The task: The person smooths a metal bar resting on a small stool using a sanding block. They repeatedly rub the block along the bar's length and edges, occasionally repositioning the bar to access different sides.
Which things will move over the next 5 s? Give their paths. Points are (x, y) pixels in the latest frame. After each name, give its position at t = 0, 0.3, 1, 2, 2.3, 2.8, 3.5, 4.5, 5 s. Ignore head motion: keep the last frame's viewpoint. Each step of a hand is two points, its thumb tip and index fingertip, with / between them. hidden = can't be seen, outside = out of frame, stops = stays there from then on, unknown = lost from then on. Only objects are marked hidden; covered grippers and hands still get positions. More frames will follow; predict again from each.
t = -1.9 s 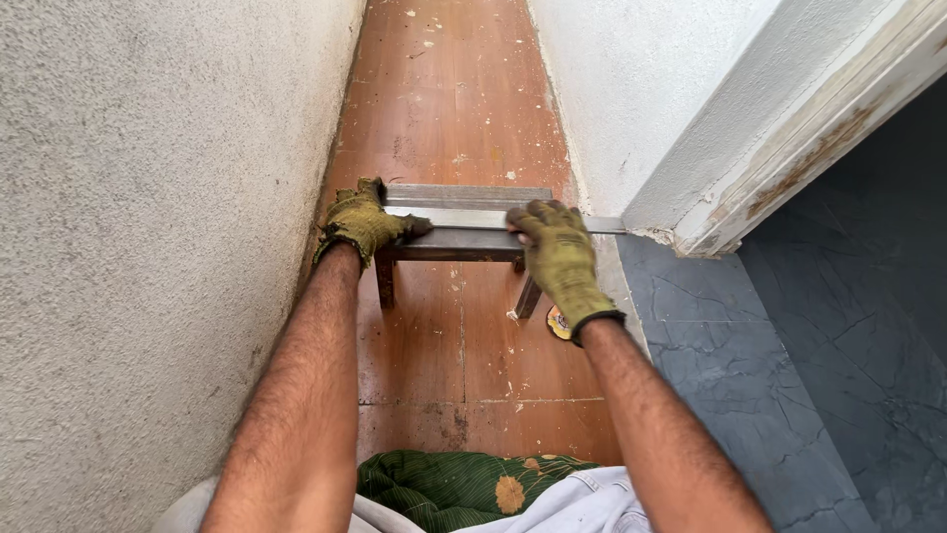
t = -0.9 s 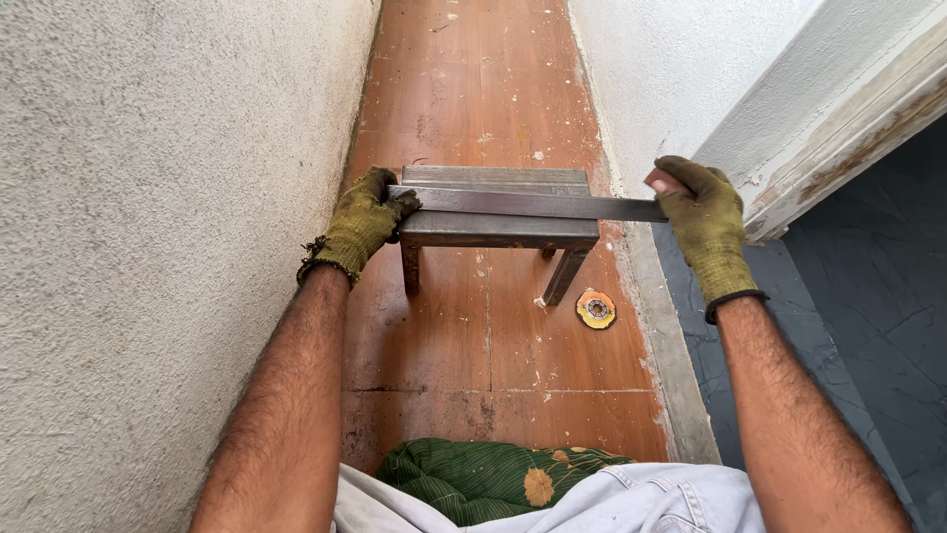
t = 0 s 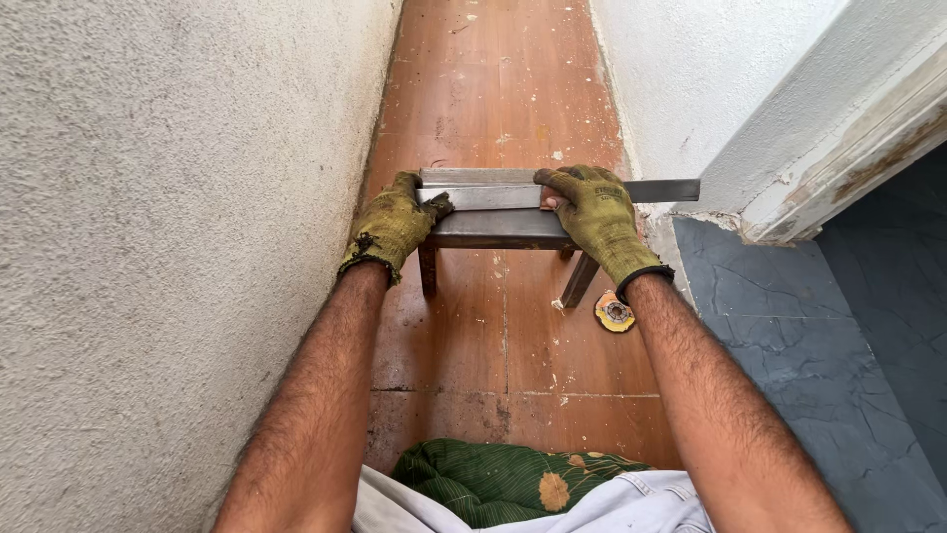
flat metal bar: (550, 195) (544, 196) (533, 191) (489, 178) (484, 186) (486, 189) (489, 188) (488, 181) (490, 179)
round yellow-labelled sanding disc: (616, 311) (616, 311) (616, 311) (616, 311) (616, 311) (616, 311) (606, 309) (581, 226) (572, 239)
reddish-brown sanding block: (549, 197) (556, 189) (570, 185) (530, 220) (577, 214) (630, 269) (618, 274) hidden hidden
left hand: (446, 205)/(411, 182) (446, 203)/(405, 191) (465, 237)/(415, 238) (473, 204)/(460, 158) (488, 194)/(488, 170) (478, 189)/(488, 177) (490, 195)/(488, 175) (507, 183)/(483, 163) (493, 149)/(446, 124)
right hand: (546, 197)/(539, 173) (555, 190)/(560, 166) (571, 202)/(574, 177) (531, 245)/(518, 213) (580, 221)/(569, 209) (636, 272)/(629, 258) (610, 335)/(595, 291) (571, 255)/(567, 205) (570, 259)/(561, 220)

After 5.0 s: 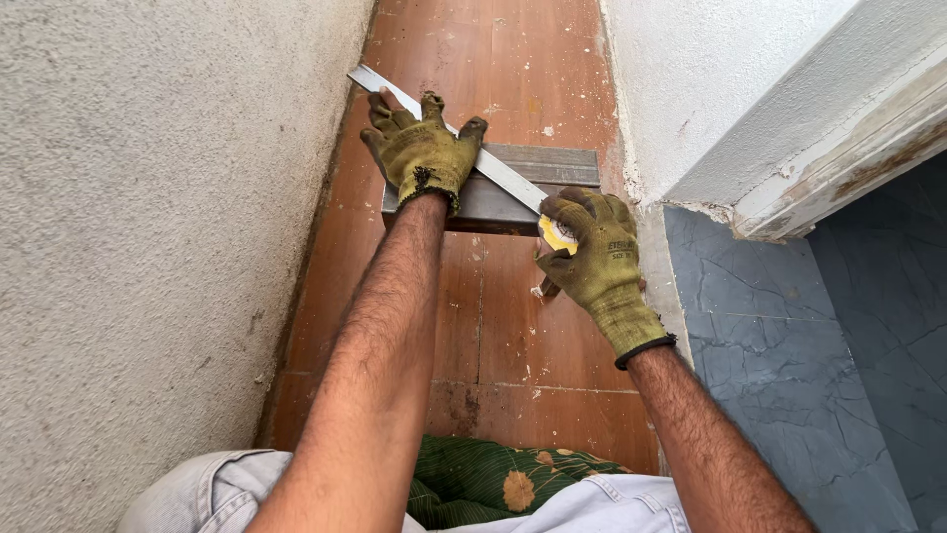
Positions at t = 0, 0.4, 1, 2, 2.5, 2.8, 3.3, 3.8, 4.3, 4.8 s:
flat metal bar: (476, 158) (467, 160) (467, 160) (465, 156) (461, 154) (461, 157) (464, 152) (461, 149) (461, 149) (467, 141)
round yellow-labelled sanding disc: (561, 232) (560, 231) (528, 221) (538, 216) (567, 229) (530, 215) (552, 236) (544, 226) (506, 203) (483, 172)
left hand: (481, 124)/(431, 92) (460, 132)/(439, 131) (462, 132)/(440, 139) (463, 127)/(439, 133) (458, 123)/(438, 127) (459, 121)/(439, 130) (456, 121)/(432, 116) (451, 113)/(432, 128) stops
right hand: (557, 252)/(550, 209) (553, 244)/(546, 206) (514, 235)/(514, 206) (533, 224)/(527, 197) (540, 233)/(533, 199) (522, 220)/(520, 187) (535, 241)/(528, 207) (526, 234)/(519, 203) (501, 214)/(492, 186) (482, 191)/(470, 162)

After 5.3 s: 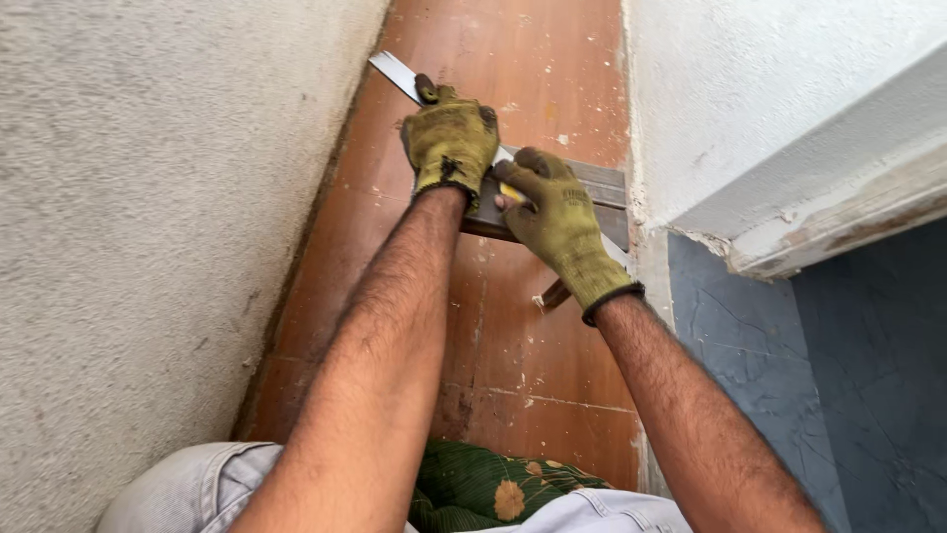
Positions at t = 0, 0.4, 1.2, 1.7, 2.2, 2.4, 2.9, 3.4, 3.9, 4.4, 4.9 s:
flat metal bar: (496, 155) (495, 161) (498, 165) (506, 172) (499, 178) (488, 176) (492, 180) (492, 175) (495, 181) (491, 181) (492, 173)
round yellow-labelled sanding disc: (515, 192) (507, 194) (578, 244) (617, 237) (614, 210) (591, 220) (538, 216) (525, 205) (545, 215) (522, 217) (549, 206)
left hand: (491, 112)/(465, 125) (486, 108)/(465, 122) (487, 128)/(460, 137) (498, 139)/(459, 121) (541, 206)/(512, 169) (541, 196)/(509, 166) (519, 159)/(488, 152) stops
right hand: (502, 209)/(503, 177) (499, 203)/(499, 167) (546, 250)/(560, 220) (606, 244)/(617, 216) (596, 209)/(618, 176) (568, 222)/(587, 196) (534, 225)/(543, 198) (521, 219)/(539, 193) (527, 214)/(543, 196) (528, 209)/(541, 201) (547, 211)/(555, 198)

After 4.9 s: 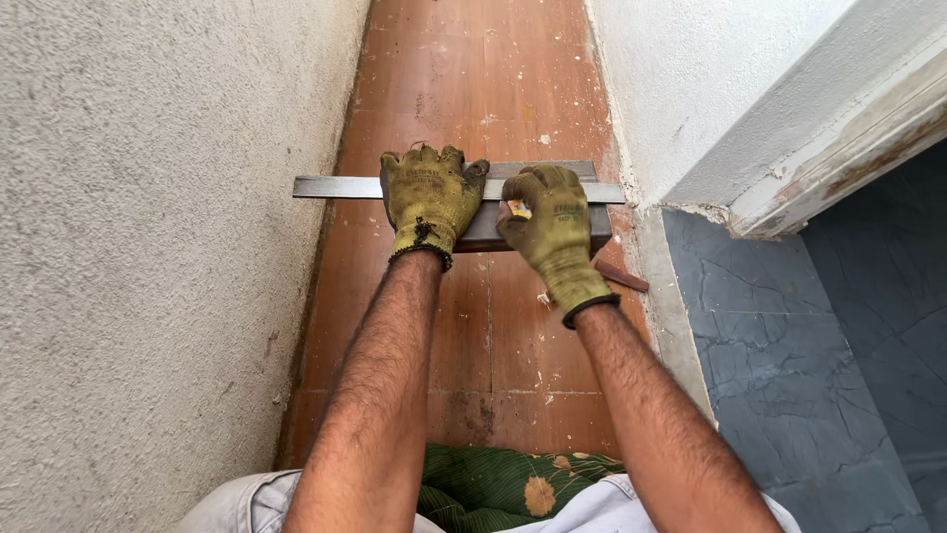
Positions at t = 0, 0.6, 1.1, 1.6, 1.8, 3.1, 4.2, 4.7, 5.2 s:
round yellow-labelled sanding disc: (521, 209) (542, 212) (523, 209) (533, 219) (497, 215) (544, 206) (539, 211) (582, 182) (511, 211)
left hand: (483, 170)/(452, 172) (483, 171)/(447, 175) (479, 170)/(446, 175) (476, 168)/(445, 174) (475, 166)/(445, 176) (433, 161)/(404, 159) (421, 159)/(409, 147) stops
right hand: (520, 214)/(525, 201) (521, 201)/(526, 192) (526, 207)/(532, 199) (541, 209)/(544, 200) (514, 209)/(525, 198) (517, 207)/(521, 202) (518, 232)/(529, 184) (602, 166)/(583, 140) (509, 222)/(507, 186)

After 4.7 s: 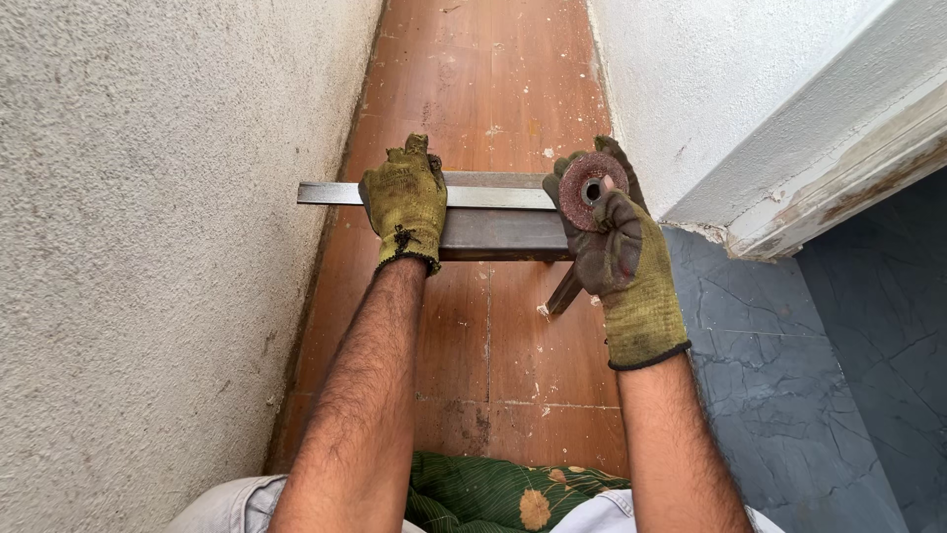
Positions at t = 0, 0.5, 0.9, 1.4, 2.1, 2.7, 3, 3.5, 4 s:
round yellow-labelled sanding disc: (593, 191) (521, 216) (515, 222) (527, 214) (527, 214) (586, 218) (477, 224) (467, 220) (512, 221)
left hand: (433, 160)/(420, 148) (432, 161)/(417, 148) (439, 163)/(425, 160) (446, 164)/(427, 179) (436, 158)/(423, 177) (439, 161)/(422, 176) (439, 162)/(424, 173) (442, 161)/(425, 168) (469, 184)/(429, 161)
right hand: (614, 176)/(596, 149) (518, 226)/(518, 191) (500, 236)/(513, 197) (522, 233)/(528, 190) (527, 239)/(524, 207) (571, 221)/(580, 190) (469, 231)/(476, 198) (460, 233)/(466, 194) (505, 234)/(512, 198)

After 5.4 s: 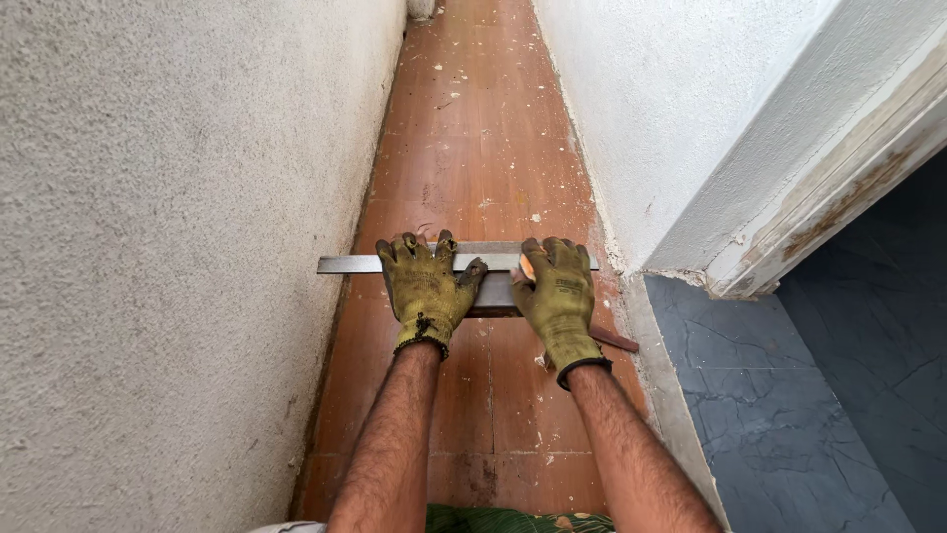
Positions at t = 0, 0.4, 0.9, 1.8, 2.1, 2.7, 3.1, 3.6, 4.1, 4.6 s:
flat metal bar: (460, 262) (463, 262) (472, 266) (488, 257) (487, 243) (483, 249) (487, 248) (490, 260) stops
left hand: (480, 261)/(441, 231) (492, 279)/(459, 237) (463, 308)/(486, 249) (475, 293)/(491, 238) (468, 285)/(486, 236) (474, 294)/(485, 232) (479, 281)/(492, 228) (472, 294)/(485, 242) (480, 300)/(490, 241) (485, 319)/(488, 243)
right hand: (521, 270)/(528, 242) (508, 283)/(512, 249) (539, 321)/(528, 254) (542, 313)/(534, 248) (539, 304)/(533, 244) (536, 310)/(530, 243) (542, 303)/(536, 236) (543, 312)/(531, 248) (539, 310)/(531, 245) (527, 315)/(530, 252)

